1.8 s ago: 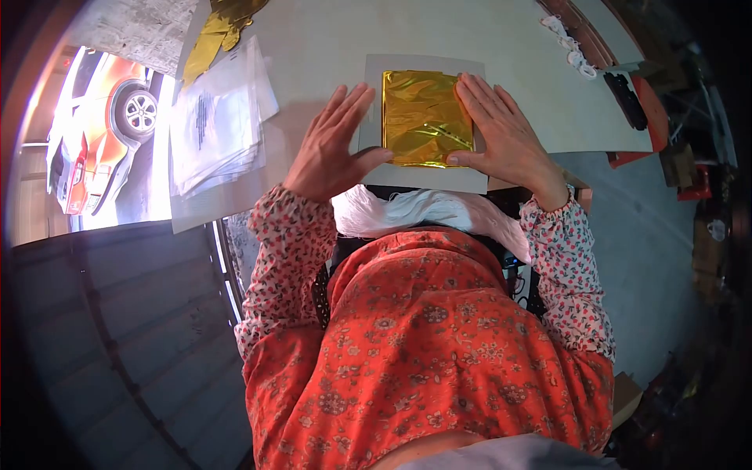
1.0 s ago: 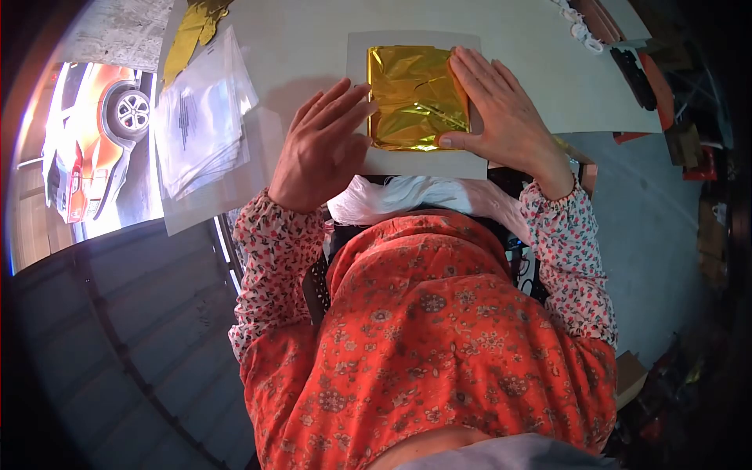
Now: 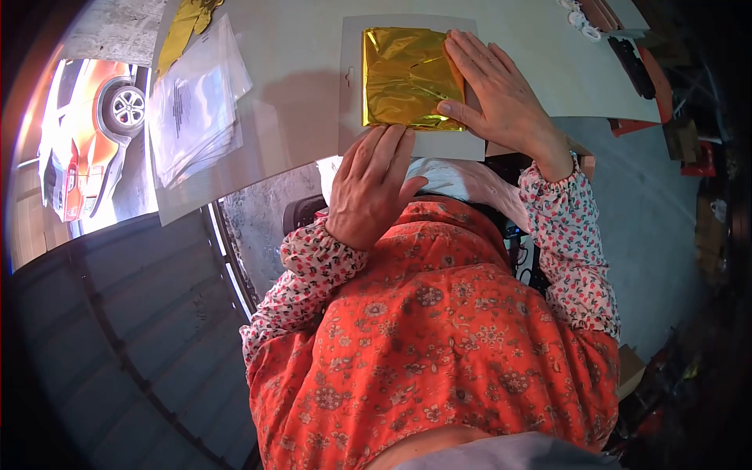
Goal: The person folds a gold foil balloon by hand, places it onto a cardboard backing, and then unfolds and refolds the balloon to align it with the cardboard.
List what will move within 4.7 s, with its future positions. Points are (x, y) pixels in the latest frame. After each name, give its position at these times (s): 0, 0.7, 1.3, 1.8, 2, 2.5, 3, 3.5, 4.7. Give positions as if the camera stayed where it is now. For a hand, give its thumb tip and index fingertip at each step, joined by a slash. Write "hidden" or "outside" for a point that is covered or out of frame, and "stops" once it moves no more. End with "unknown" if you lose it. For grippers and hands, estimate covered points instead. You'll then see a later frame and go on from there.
left hand: (419, 182)/(412, 132) (430, 178)/(402, 123) (423, 174)/(403, 126) (416, 163)/(399, 118) (407, 164)/(396, 119) (415, 162)/(416, 114) (409, 167)/(410, 120) (402, 163)/(405, 116) (400, 139)/(415, 119)

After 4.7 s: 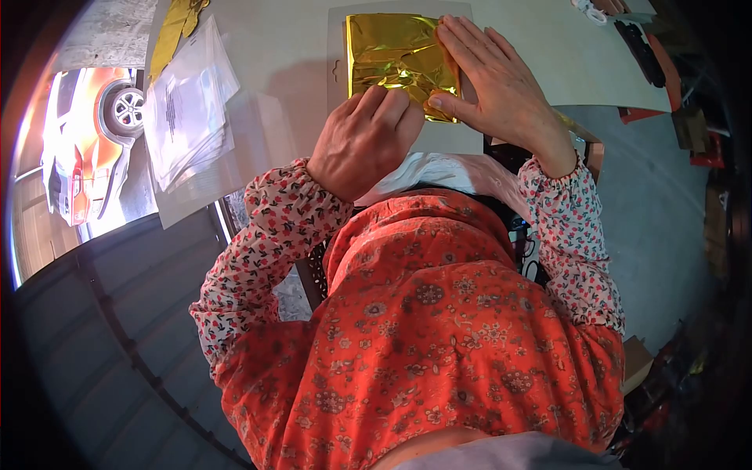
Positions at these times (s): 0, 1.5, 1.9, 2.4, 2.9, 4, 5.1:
gold foil balloon: (402, 67) (408, 66) (407, 65) (402, 57) (403, 64) (423, 95) (422, 89)
left hand: (396, 131)/(411, 110) (410, 153)/(417, 116) (382, 152)/(383, 112) (398, 110)/(382, 28) (398, 127)/(390, 37) (402, 185)/(435, 148) (404, 191)/(437, 156)

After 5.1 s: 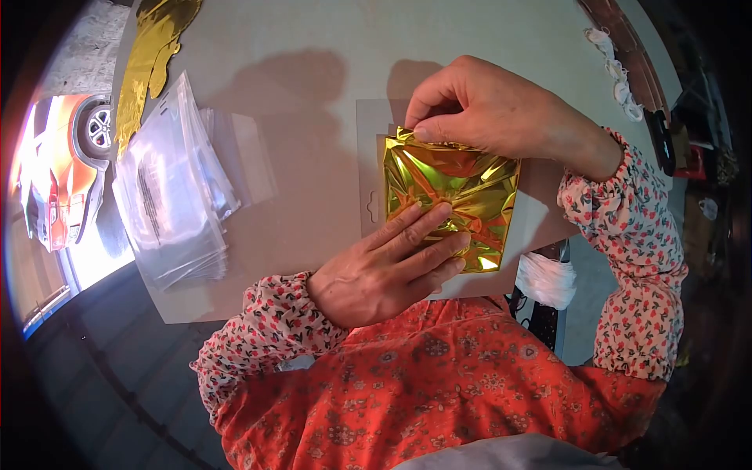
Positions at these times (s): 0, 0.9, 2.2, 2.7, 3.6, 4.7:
gold foil balloon: (450, 197) (458, 208) (463, 214) (463, 217) (412, 147) (445, 179)
left hand: (425, 291)/(459, 263) (429, 295)/(463, 269) (432, 300)/(465, 274) (434, 297)/(462, 271) (364, 159)/(358, 127) (372, 245)/(380, 212)
right hand: (427, 140)/(422, 136) (451, 158)/(455, 149) (436, 150)/(440, 148) (436, 164)/(432, 151) (445, 76)/(420, 41) (532, 196)/(518, 186)

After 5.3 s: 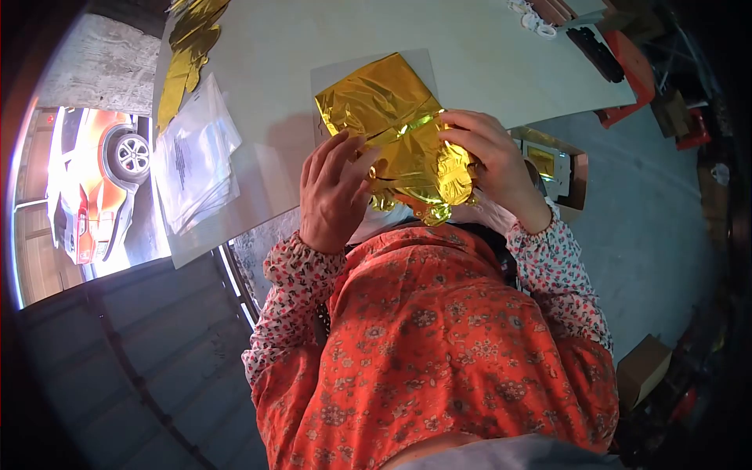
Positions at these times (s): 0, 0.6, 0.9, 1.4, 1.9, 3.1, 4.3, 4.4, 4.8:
gold foil balloon: (396, 135) (353, 87) (343, 86) (355, 98) (372, 106) (373, 115) stops
left hand: (369, 178)/(376, 151) (277, 26)/(287, 27) (261, 8)/(273, 14) (302, 88)/(282, 60) (371, 126)/(354, 89) (325, 77)/(319, 51) (287, 35)/(280, 37) (288, 38)/(278, 40) (302, 53)/(285, 40)
right hand: (457, 154)/(444, 125) (423, 104)/(420, 63) (395, 178)/(389, 141) (416, 191)/(411, 157) (424, 63)/(421, 45) (358, 149)/(338, 104) (350, 161)/(330, 115) stops

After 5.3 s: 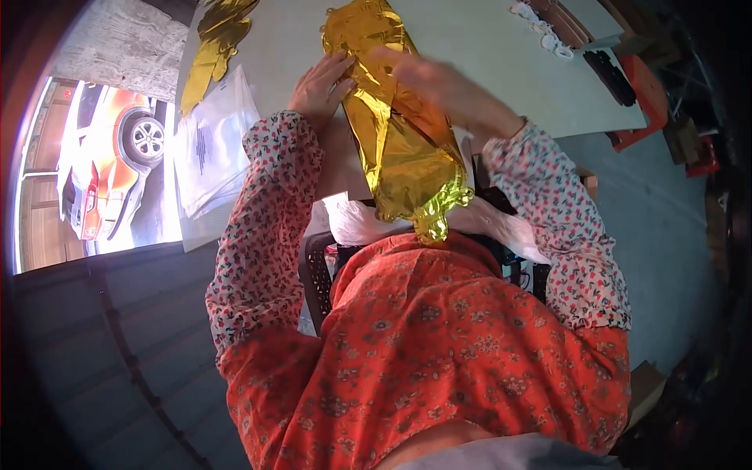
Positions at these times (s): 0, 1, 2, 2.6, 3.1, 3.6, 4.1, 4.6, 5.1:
gold foil balloon: (396, 120) (392, 107) (374, 116) (379, 121) (374, 121) (374, 120) (380, 118) (386, 123) (381, 126)
left hand: (348, 82)/(350, 58) (349, 88)/(348, 62) (355, 95)/(352, 62) (374, 84)/(373, 50) (355, 67)/(363, 48) (369, 77)/(377, 56) (377, 76)/(386, 53) (381, 79)/(387, 57) (364, 131)/(329, 87)
right hand: (392, 86)/(381, 59) (497, 31)/(490, 19) (440, 74)/(435, 53) (398, 76)/(391, 60) (393, 87)/(386, 61) (395, 74)/(385, 55) (362, 16)/(351, 23) (330, 21)/(319, 26) (324, 62)/(307, 47)

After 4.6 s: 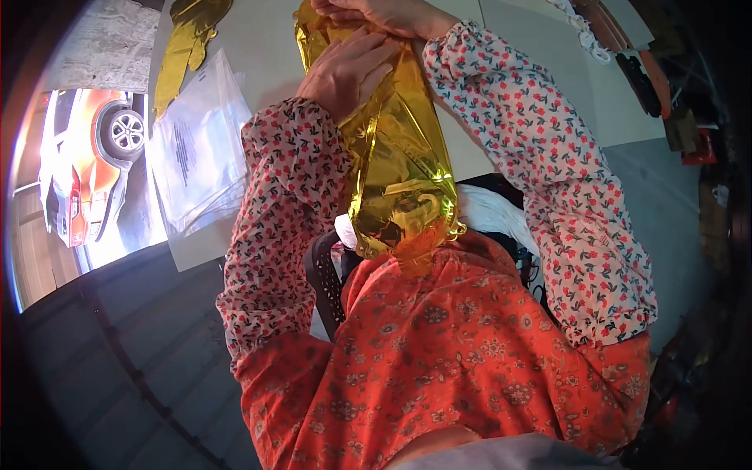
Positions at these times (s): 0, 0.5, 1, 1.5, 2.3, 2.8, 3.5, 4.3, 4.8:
gold foil balloon: (390, 117) (384, 122) (379, 124) (376, 119) (380, 111) (384, 114) (381, 102) (391, 98) (394, 92)
left hand: (384, 68)/(392, 43) (366, 128)/(323, 78) (364, 149)/(324, 95) (360, 147)/(322, 98) (324, 61)/(327, 34) (340, 50)/(335, 21) (367, 30)/outside unknown
right hand: outside/(309, 5) (316, 48)/(294, 31) (315, 61)/(296, 39) (310, 55)/(292, 37) (380, 44)/(371, 21) (420, 75)/(417, 47) (446, 158)/(436, 118) (420, 111)/(426, 89) (430, 108)/(433, 96)

